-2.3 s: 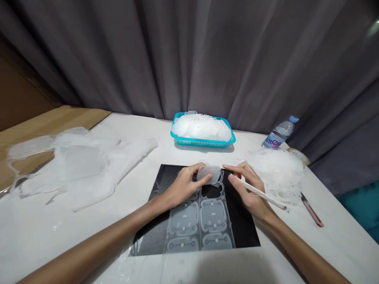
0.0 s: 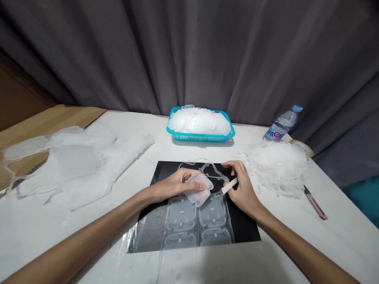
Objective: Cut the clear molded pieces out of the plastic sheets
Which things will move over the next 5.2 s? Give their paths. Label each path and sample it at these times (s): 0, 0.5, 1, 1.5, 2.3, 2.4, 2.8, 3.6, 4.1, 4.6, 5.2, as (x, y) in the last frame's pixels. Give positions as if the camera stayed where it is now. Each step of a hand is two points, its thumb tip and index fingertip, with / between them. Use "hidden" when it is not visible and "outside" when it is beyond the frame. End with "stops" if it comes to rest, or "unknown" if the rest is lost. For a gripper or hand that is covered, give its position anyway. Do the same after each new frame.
white craft knife: (229, 186) (228, 192) (224, 187) (241, 211) (228, 192) (228, 192) (249, 199) (210, 204) (210, 208) (210, 214) (236, 156)
clear molded plastic sheet: (197, 216) (197, 213) (198, 211) (198, 211) (198, 211) (198, 211) (198, 211) (193, 222) (193, 224) (195, 222) (192, 217)
clear molded plastic piece: (199, 189) (198, 168) (203, 103) (219, 177) (194, 110) hidden hidden hidden hidden hidden hidden
clear molded plastic piece: (182, 185) (182, 185) (182, 185) (182, 185) (182, 185) (182, 185) (182, 185) (182, 185) (182, 185) (182, 185) (205, 156)
left hand: (208, 187)/(206, 190) (202, 159)/(205, 161) (212, 99)/(213, 110) (225, 179)/(216, 171) (198, 105)/(189, 102) (196, 102)/(187, 97) (191, 198)/(196, 178) (186, 208)/(191, 182) (187, 208)/(191, 184) (187, 208)/(191, 182) (186, 207)/(183, 166)
right hand: (228, 183)/(223, 168) (224, 184)/(219, 172) (222, 178)/(220, 167) (230, 181)/(227, 181) (226, 172)/(227, 165) (226, 172)/(226, 167) (237, 182)/(220, 180) (188, 206)/(186, 206) (188, 205)/(186, 206) (189, 204)/(186, 205) (215, 151)/(211, 153)

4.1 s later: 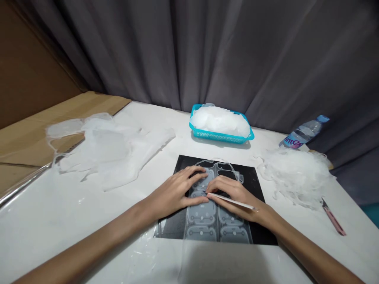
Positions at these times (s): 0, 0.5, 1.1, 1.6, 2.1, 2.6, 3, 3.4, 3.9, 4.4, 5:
white craft knife: (232, 202) (232, 209) (260, 157) (265, 189) (230, 192) (226, 181) (234, 198) (259, 142) (256, 135) (260, 209) (257, 212)
clear molded plastic sheet: (217, 215) (218, 214) (217, 209) (219, 208) (217, 210) (217, 207) (219, 212) (217, 210) (213, 205) (213, 202) (212, 202)
clear molded plastic piece: (203, 181) (203, 181) (227, 153) (199, 174) (197, 179) (193, 202) (191, 187) (235, 129) (239, 124) hidden hidden
left hand: (208, 200)/(211, 178) (207, 200)/(211, 176) (207, 199)/(205, 159) (209, 173)/(201, 175) (208, 178)/(196, 171) (203, 205)/(197, 192) (201, 190)/(194, 182) (210, 208)/(213, 179) (203, 198)/(210, 182) (217, 203)/(222, 184) (224, 208)/(225, 191)
right hand: (211, 197)/(208, 198) (212, 196)/(208, 196) (238, 149)/(233, 150) (240, 160)/(223, 171) (211, 182)/(211, 171) (226, 170)/(223, 164) (215, 182)/(212, 173) (244, 132)/(244, 136) (253, 117)/(242, 122) (235, 205)/(232, 202) (234, 207)/(229, 206)

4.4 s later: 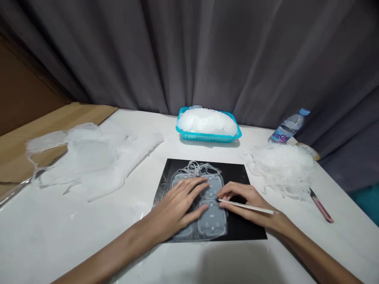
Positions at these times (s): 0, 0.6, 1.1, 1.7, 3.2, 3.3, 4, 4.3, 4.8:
white craft knife: (246, 207) (243, 211) (245, 221) (259, 174) (231, 197) (231, 199) (223, 187) (235, 183) (233, 212)
clear molded plastic piece: (211, 187) (211, 187) (211, 187) (226, 167) (204, 181) (205, 183) (208, 203) (210, 200) (209, 198)
left hand: (205, 206)/(210, 186) (213, 209)/(214, 192) (212, 210)/(214, 188) (211, 208)/(209, 172) (213, 187)/(205, 183) (213, 187)/(205, 184) (209, 212)/(204, 203) (211, 203)/(206, 197) (211, 200)/(205, 193)
right hand: (222, 205)/(219, 203) (221, 208)/(216, 207) (221, 206)/(218, 207) (238, 163)/(232, 164) (214, 185)/(212, 184) (215, 185)/(212, 186) (225, 176)/(221, 177) (230, 177)/(228, 167) (215, 198)/(216, 196)

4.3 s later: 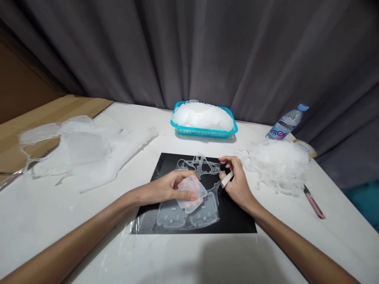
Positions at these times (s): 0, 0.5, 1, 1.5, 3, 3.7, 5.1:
white craft knife: (227, 179) (223, 207) (222, 203) (225, 200) stops
clear molded plastic piece: (191, 194) (191, 193) (193, 189) (199, 188) (197, 189) (199, 189) (202, 182)
left hand: (200, 197)/(196, 192) (200, 195)/(196, 188) (200, 189)/(198, 180) (200, 190)/(200, 189) (199, 190)/(195, 186) (199, 190)/(196, 184) (204, 182)/(202, 175)
right hand: (223, 173)/(220, 162) (206, 193)/(207, 191) (207, 187)/(207, 189) (212, 181)/(213, 187) (212, 183)/(208, 184) (213, 180)/(209, 183) (213, 181)/(207, 173)

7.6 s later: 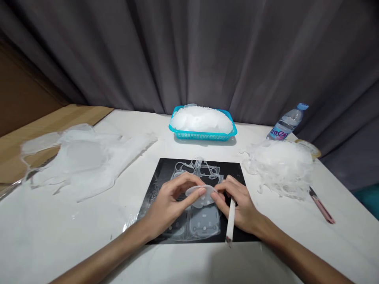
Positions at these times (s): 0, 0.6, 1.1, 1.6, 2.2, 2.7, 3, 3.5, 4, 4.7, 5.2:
white craft knife: (230, 220) (229, 230) (230, 234) (230, 234) (227, 223) (229, 227) (230, 225) (230, 222) (227, 216) (231, 220) (236, 208)
clear molded plastic piece: (201, 196) (197, 202) (197, 205) (198, 206) (197, 196) (201, 198) (201, 200) (201, 201) (201, 192) (207, 203) (203, 191)
left hand: (204, 191)/(205, 191) (208, 202)/(204, 200) (209, 207)/(207, 205) (208, 207)/(209, 206) (203, 193)/(200, 191) (204, 197)/(205, 198) (205, 197)/(202, 200) (207, 196)/(205, 200) (200, 184)/(196, 186) (203, 195)/(206, 198) (201, 182)/(200, 185)
right hand: (214, 194)/(214, 198) (213, 201)/(211, 204) (212, 203)/(211, 207) (213, 204)/(211, 208) (211, 197)/(211, 200) (216, 196)/(212, 195) (217, 194)/(212, 193) (216, 193)/(213, 194) (212, 194)/(213, 194) (216, 192)/(213, 194) (217, 189)/(213, 184)

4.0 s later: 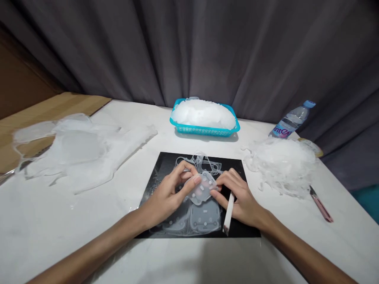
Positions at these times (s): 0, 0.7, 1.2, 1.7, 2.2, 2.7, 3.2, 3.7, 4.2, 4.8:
white craft knife: (229, 212) (233, 217) (238, 205) (230, 214) (230, 214) (228, 211) (232, 212) stops
clear molded plastic piece: (202, 188) (208, 199) (205, 187) (201, 192) (205, 196) (205, 190) (204, 195) (207, 197) (206, 198) (204, 200)
left hand: (201, 180)/(198, 182) (205, 191)/(207, 194) (203, 177)/(201, 181) (204, 184)/(200, 187) (205, 187)/(204, 189) (200, 181)/(200, 182) (203, 189)/(205, 187) (206, 192)/(208, 188) (205, 192)/(207, 192) (205, 189)/(205, 191)
right hand: (214, 190)/(214, 190) (218, 188)/(215, 190) (219, 185)/(214, 180) (215, 189)/(212, 187) (217, 186)/(215, 187) (212, 192)/(213, 186) (217, 187)/(212, 186) stops

